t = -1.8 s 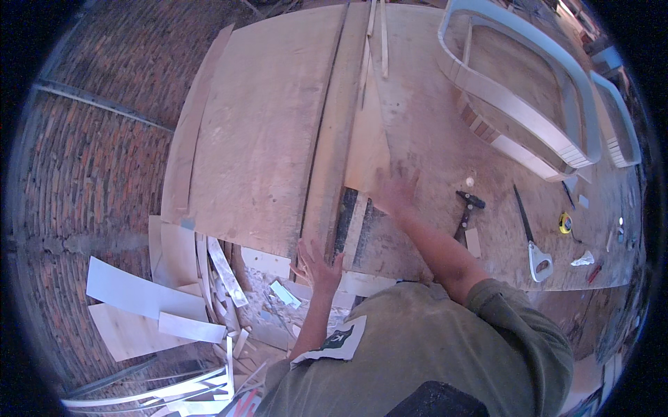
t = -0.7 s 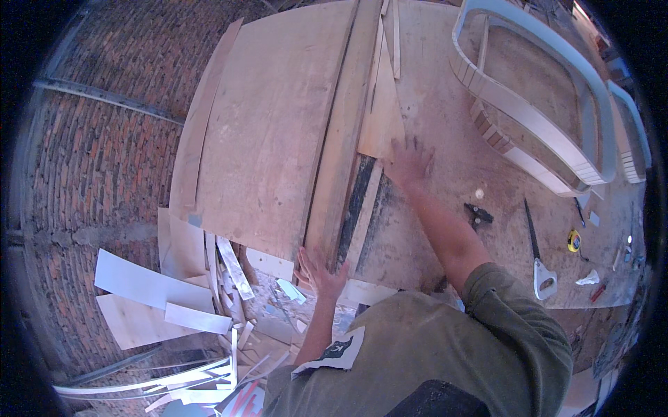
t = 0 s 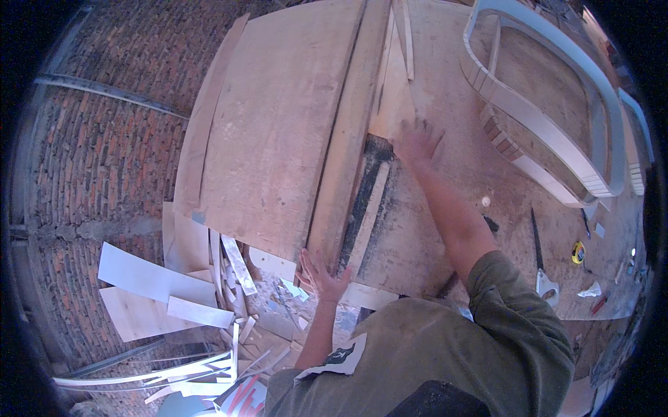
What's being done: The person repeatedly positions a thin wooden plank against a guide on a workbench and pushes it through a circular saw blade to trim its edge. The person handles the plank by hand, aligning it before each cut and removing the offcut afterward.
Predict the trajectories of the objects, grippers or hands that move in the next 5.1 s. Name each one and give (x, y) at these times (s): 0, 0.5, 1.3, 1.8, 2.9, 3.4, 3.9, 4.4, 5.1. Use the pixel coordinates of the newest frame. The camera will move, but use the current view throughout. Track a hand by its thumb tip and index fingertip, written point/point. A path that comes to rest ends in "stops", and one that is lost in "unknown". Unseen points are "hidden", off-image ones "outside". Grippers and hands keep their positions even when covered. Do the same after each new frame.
thin triangular wooden plank: (394, 100) (395, 91) (399, 82) (407, 79) (364, 248) (362, 231) (361, 230) (366, 205) (370, 182)
left hand: (349, 268)/(316, 248) (349, 269)/(316, 249) (350, 269)/(317, 248) (350, 271)/(319, 252) (358, 316)/(343, 286) (358, 286)/(352, 260) (356, 285)/(352, 261) (362, 259)/(358, 233) (364, 237)/(360, 212)
right hand: (395, 140)/(406, 120) (395, 131)/(408, 111) (396, 122)/(409, 102) (415, 105)/(425, 89) (378, 294)/(382, 265) (372, 279)/(378, 249) (371, 287)/(373, 260) (380, 265)/(379, 234) (383, 243)/(383, 212)

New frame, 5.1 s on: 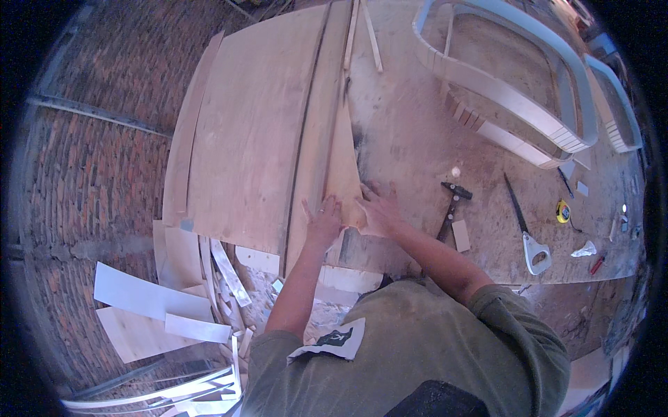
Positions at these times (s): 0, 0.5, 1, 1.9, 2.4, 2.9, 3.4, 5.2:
thin triangular wooden plank: (343, 172) (344, 158) (348, 154) (349, 136) (350, 126) (352, 111) (354, 102) (358, 83)
left hand: (345, 226)/(337, 202) (344, 210)/(338, 185) (349, 213)/(340, 186) (324, 247)/(286, 232) stops
right hand: (362, 228)/(359, 198) (363, 212)/(360, 185) (361, 209)/(366, 188) (365, 177)/(368, 161) (364, 168)/(370, 153) (366, 151)/(370, 137) (368, 137)/(372, 125) (372, 112)/(375, 104)

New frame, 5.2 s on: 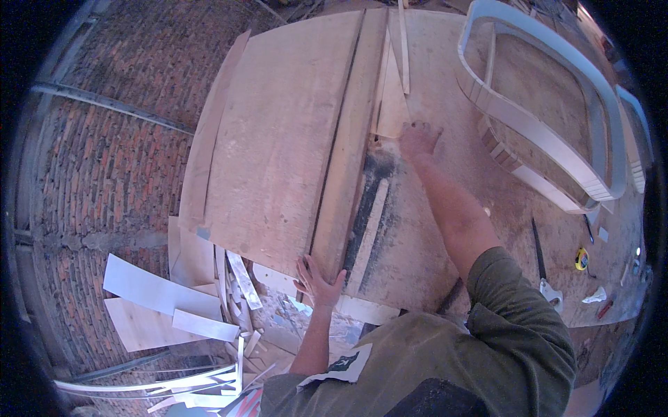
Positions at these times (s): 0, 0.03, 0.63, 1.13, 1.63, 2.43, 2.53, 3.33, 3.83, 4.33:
thin triangular wooden plank: (391, 102) (392, 102) (409, 96) (408, 173) (373, 247) (364, 230) (363, 224) (369, 194) (370, 183) (370, 179)
right hand: (404, 135)/(408, 126) (404, 134)/(408, 126) (422, 119)/(426, 117) (423, 209)/(431, 182) (382, 289)/(389, 266) (368, 281)/(371, 252) (369, 277)/(372, 248) (376, 247)/(378, 216) (375, 234)/(380, 204) (378, 229)/(383, 210)

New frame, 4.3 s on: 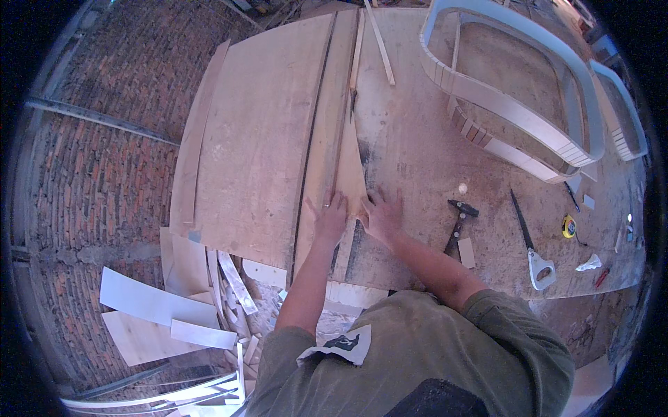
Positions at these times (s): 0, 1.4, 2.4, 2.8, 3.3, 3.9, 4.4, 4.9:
thin triangular wooden plank: (350, 169) (355, 148) (357, 131) (358, 125) (359, 117) (361, 108) (363, 104) (365, 98)
left hand: (344, 214)/(344, 196) (337, 256)/(301, 241) (340, 257)/(303, 241) stops
right hand: (361, 216)/(364, 197) (368, 184)/(370, 168) (371, 165)/(374, 151) (371, 158)/(374, 143) (371, 148)/(376, 134) (374, 136)/(376, 124) (375, 130)/(376, 119) (376, 124)/(378, 115)

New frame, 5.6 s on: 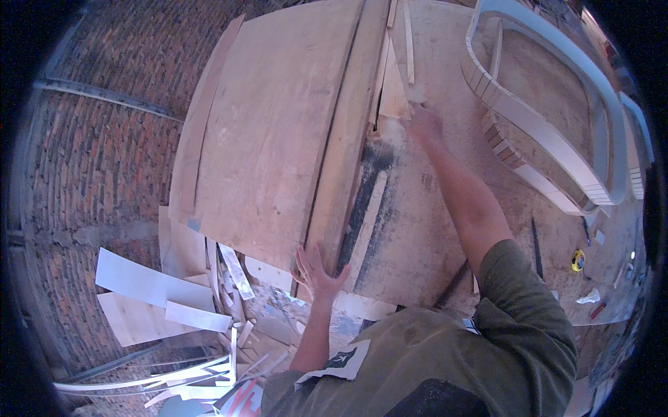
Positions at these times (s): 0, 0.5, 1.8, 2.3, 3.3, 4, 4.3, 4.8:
thin triangular wooden plank: (394, 91) (407, 83) (370, 232) (361, 214) (367, 176) (367, 166) (368, 166) (371, 161)
left hand: (348, 267)/(314, 245) (347, 270)/(315, 247) (357, 275)/(333, 243) (353, 264)/(353, 238) (357, 212)/(357, 202) (353, 205)/(357, 198) (358, 204)/(359, 196) (342, 257)/(309, 240)
right hand: (404, 119)/(410, 105) (415, 109)/(424, 98) (372, 263)/(379, 242) (371, 259)/(372, 241) (377, 214)/(379, 196) (380, 207)/(381, 192) (379, 205)/(381, 191) (382, 195)/(384, 182)

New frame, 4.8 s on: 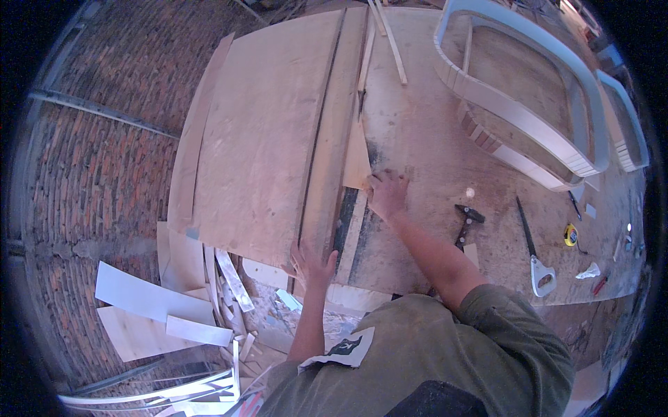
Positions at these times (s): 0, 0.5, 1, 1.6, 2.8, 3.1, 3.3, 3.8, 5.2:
thin triangular wooden plank: (357, 160) (358, 148) (359, 140) (359, 132) (362, 118) (363, 116) (364, 115) (364, 111) (377, 97)
right hand: (370, 191)/(370, 179) (369, 181)/(371, 170) (371, 170)/(373, 160) (374, 162)/(374, 153) (371, 142)/(376, 136) (372, 142)/(377, 135) (372, 141)/(378, 134) (373, 137)/(379, 129) (390, 113)/(393, 111)

